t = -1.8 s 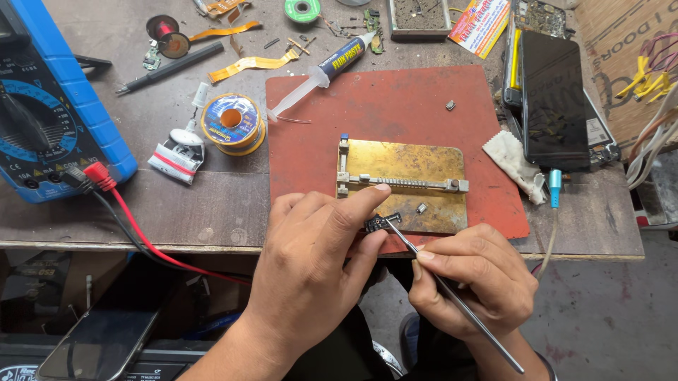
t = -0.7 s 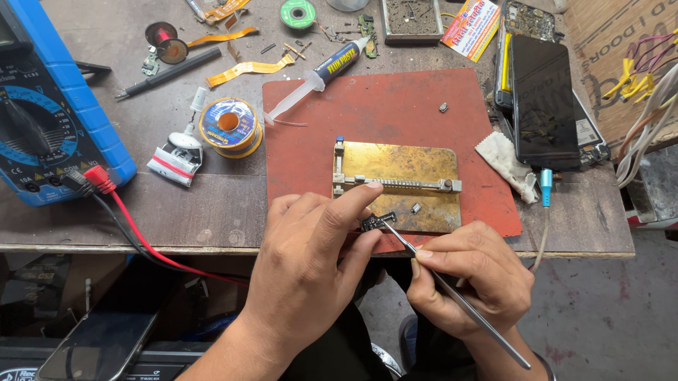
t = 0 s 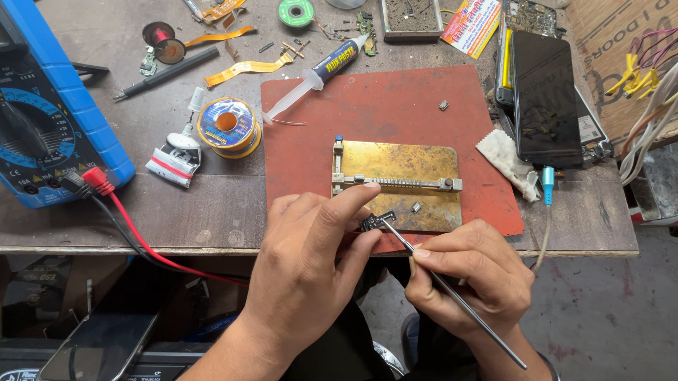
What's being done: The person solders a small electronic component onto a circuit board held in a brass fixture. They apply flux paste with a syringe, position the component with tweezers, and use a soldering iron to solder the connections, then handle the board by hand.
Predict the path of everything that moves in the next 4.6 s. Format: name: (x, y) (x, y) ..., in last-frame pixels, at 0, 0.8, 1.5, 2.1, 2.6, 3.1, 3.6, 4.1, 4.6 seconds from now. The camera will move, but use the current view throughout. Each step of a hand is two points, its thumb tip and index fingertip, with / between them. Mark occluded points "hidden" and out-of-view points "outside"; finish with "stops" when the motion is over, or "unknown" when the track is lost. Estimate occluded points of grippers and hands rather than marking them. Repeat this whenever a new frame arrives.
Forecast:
small black circuit board: (376, 220) (319, 182) (214, 374) (214, 347) (228, 320) (215, 319) (215, 296) (228, 287) (267, 258)
metal tweezers: (453, 294) (418, 233) (408, 240) (381, 211) (396, 173) (315, 133) (298, 120) (307, 120) (317, 121)
flux paste syringe: (317, 76) (317, 76) (317, 76) (317, 76) (317, 76) (317, 76) (193, 127) (164, 86) (424, 253)
left hand: (371, 234)/(364, 181) (319, 197)/(309, 154) (218, 374)/(189, 344) (221, 351)/(193, 314) (232, 325)/(201, 292) (224, 322)/(190, 297) (221, 302)/(194, 269) (234, 293)/(207, 257) (271, 267)/(249, 231)
right hand: (411, 252)/(421, 249) (384, 206)/(391, 199) (344, 272)/(349, 246) (327, 240)/(334, 214) (334, 180)/(346, 178) (279, 171)/(274, 135) (248, 147)/(221, 103) (187, 111)/(157, 70) (459, 259)/(452, 233)

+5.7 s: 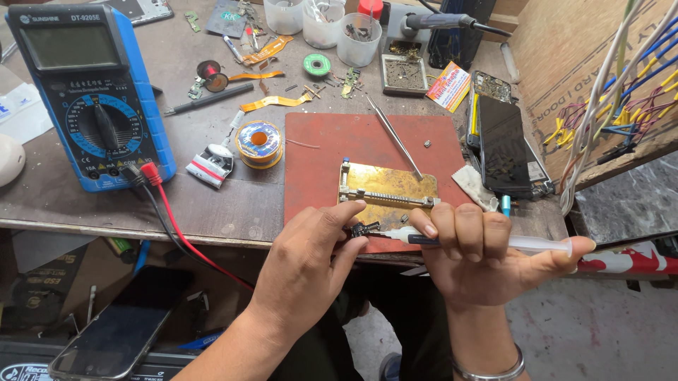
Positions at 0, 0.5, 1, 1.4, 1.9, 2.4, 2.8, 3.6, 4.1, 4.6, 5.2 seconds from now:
small black circuit board: (363, 228) (365, 227) (363, 228) (362, 228) (364, 227) (362, 228) (362, 227) (351, 233) (317, 259) (317, 260) (323, 253)
flux paste syringe: (477, 240) (479, 243) (476, 242) (477, 240) (482, 241) (482, 242) (482, 244) (567, 238) (264, 145) (256, 135) (256, 135)
soldering iron: (439, 21) (439, 21) (439, 21) (439, 21) (439, 21) (439, 21) (439, 21) (439, 21) (439, 21) (439, 21) (421, 10)
left hand: (363, 242)/(358, 201) (364, 242)/(358, 202) (363, 241)/(359, 203) (361, 241)/(356, 200) (361, 242)/(353, 200) (359, 244)/(352, 199) (359, 243)/(349, 199) (348, 245)/(339, 200) (322, 273)/(316, 239) (318, 273)/(313, 237) (323, 266)/(315, 231)
right hand: (599, 250)/(491, 260) (603, 263)/(494, 260) (599, 261)/(489, 260) (604, 258)/(490, 260) (608, 262)/(496, 262) (615, 263)/(498, 264) (613, 267)/(499, 265) (671, 297)/(538, 270) (281, 145)/(230, 138) (305, 120)/(280, 84) outside

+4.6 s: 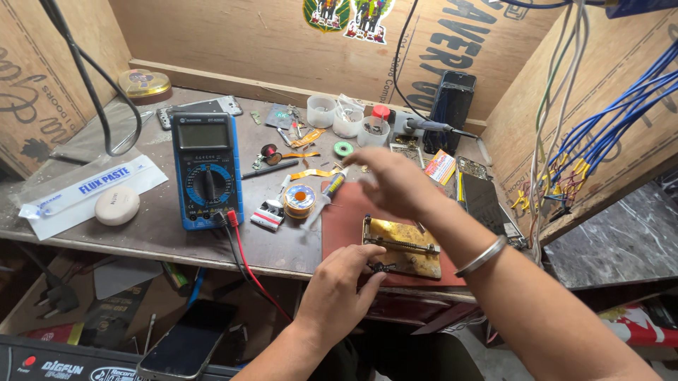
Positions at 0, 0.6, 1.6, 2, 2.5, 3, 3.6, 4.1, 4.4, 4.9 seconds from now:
small black circuit board: (381, 267) (385, 262) (385, 256) (391, 260) (396, 264) (393, 260) (396, 261) (394, 260) (394, 260) (381, 248)
soldering iron: (428, 125) (431, 124) (423, 155) (422, 156) (421, 153) (432, 163) (456, 247) (449, 235) (445, 227) (448, 221)
brass board fixture: (403, 248) (403, 248) (403, 248) (403, 248) (403, 248) (403, 248) (399, 246) (398, 241) (394, 229) (397, 218)
left hand: (381, 277)/(380, 251) (385, 272)/(381, 247) (383, 265)/(378, 239) (386, 268)/(384, 239) (390, 273)/(387, 242) (390, 270)/(387, 241) (390, 270)/(388, 241) (389, 270)/(385, 243) (389, 268)/(385, 241) (378, 255)/(370, 228)
right hand: (364, 184)/(352, 162) (423, 117)/(425, 112) (418, 155)/(418, 142) (420, 155)/(421, 145) (419, 152)/(419, 140) (434, 160)/(433, 145) (443, 259)/(454, 240) (435, 237)/(447, 224) (427, 227)/(442, 215) (425, 220)/(443, 208)

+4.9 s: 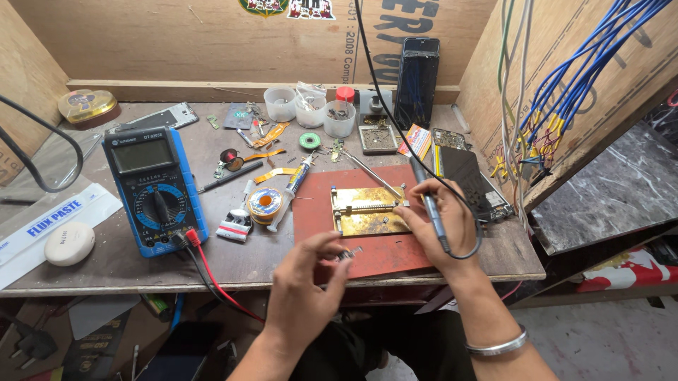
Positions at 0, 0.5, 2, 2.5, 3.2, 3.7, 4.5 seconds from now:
small black circuit board: (349, 253) (337, 243) (326, 249) (326, 242) stops
soldering iron: (429, 203) (442, 205) (388, 198) (379, 204) stops
left hand: (346, 260)/(332, 233) (336, 252)/(316, 225) (327, 255)/(311, 231) (327, 250)/(311, 224) stops
right hand: (398, 210)/(416, 194) (423, 199)/(426, 193) (363, 196)/(370, 196) (351, 201)/(351, 195) stops

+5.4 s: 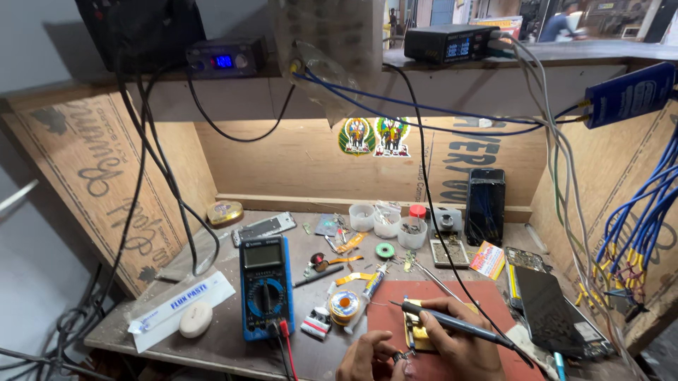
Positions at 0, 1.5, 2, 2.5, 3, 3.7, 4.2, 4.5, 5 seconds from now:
small black circuit board: (402, 356) (416, 367) outside outside outside outside outside outside outside
soldering iron: (450, 322) (479, 334) (527, 369) (534, 368) (526, 365) (512, 365) (501, 362) (504, 365) (516, 363)
left hand: (399, 359)/(385, 336) (413, 369)/(394, 340) outside outside outside outside outside outside outside
right hand: (425, 316)/(424, 307) (460, 328)/(455, 318) (503, 364)/(497, 352) (512, 365)/(503, 350) (500, 361)/(492, 347) (486, 360)/(482, 345) (476, 357)/(471, 342) (478, 361)/(471, 345) (488, 359)/(482, 344)

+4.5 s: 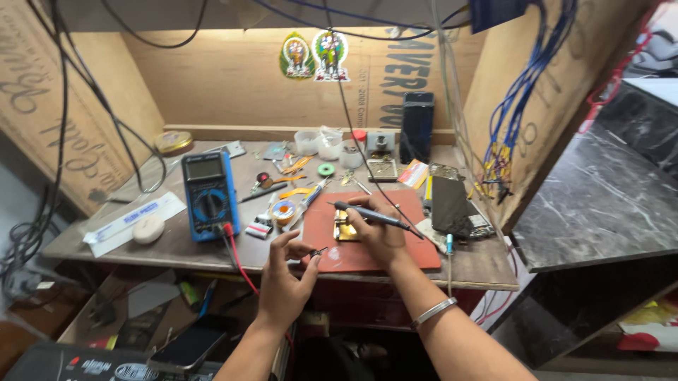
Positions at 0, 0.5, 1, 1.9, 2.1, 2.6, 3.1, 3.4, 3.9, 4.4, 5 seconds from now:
small black circuit board: (318, 252) (329, 250) (324, 223) (307, 226) stops
soldering iron: (369, 214) (377, 212) (368, 208) (352, 205) stops
left hand: (318, 259)/(297, 232) (328, 257)/(312, 230) (324, 230)/(306, 204) (306, 233)/(289, 212) stops
right hand: (349, 211)/(349, 204) (357, 210)/(357, 203) (348, 205)/(348, 200) (332, 203)/(333, 201) stops

